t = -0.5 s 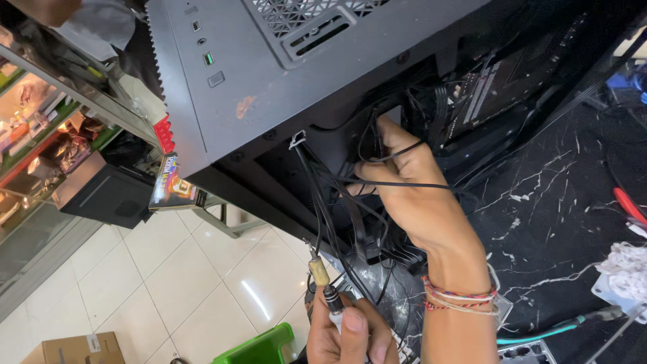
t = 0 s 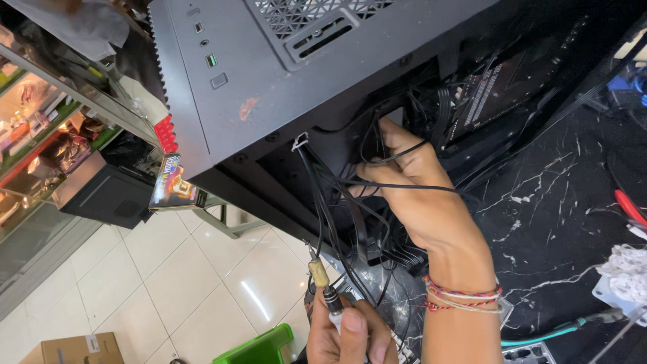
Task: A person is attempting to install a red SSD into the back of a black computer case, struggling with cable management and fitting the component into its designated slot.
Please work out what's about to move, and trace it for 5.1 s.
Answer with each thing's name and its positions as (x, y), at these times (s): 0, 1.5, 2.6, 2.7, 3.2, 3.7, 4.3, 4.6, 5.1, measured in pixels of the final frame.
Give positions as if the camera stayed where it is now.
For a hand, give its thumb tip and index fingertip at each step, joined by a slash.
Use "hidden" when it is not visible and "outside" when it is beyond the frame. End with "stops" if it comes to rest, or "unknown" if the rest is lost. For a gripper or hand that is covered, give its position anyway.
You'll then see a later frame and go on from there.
screwdriver with grey handle and yellowish collar: (337, 311) (338, 310) (338, 309) (337, 310) (344, 274) (343, 257) stops
left hand: (354, 311)/(348, 274) (355, 307)/(359, 290) (356, 307)/(356, 285) (356, 308)/(357, 284) (359, 267)/(378, 249) (353, 244)/(381, 289) (343, 240)/(370, 272) (348, 240)/(388, 298) (349, 242)/(380, 286)

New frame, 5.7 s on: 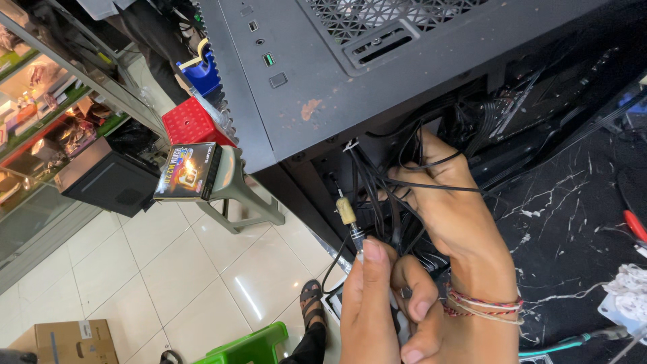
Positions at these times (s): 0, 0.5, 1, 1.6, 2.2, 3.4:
screwdriver with grey handle and yellowish collar: (364, 254) (368, 256) (364, 254) (367, 262) (377, 259) (377, 259)
left hand: (372, 244)/(394, 283) (375, 244)/(404, 292) (371, 243)/(398, 285) (353, 243)/(389, 275) (385, 252)/(404, 279) (389, 254)/(398, 268)

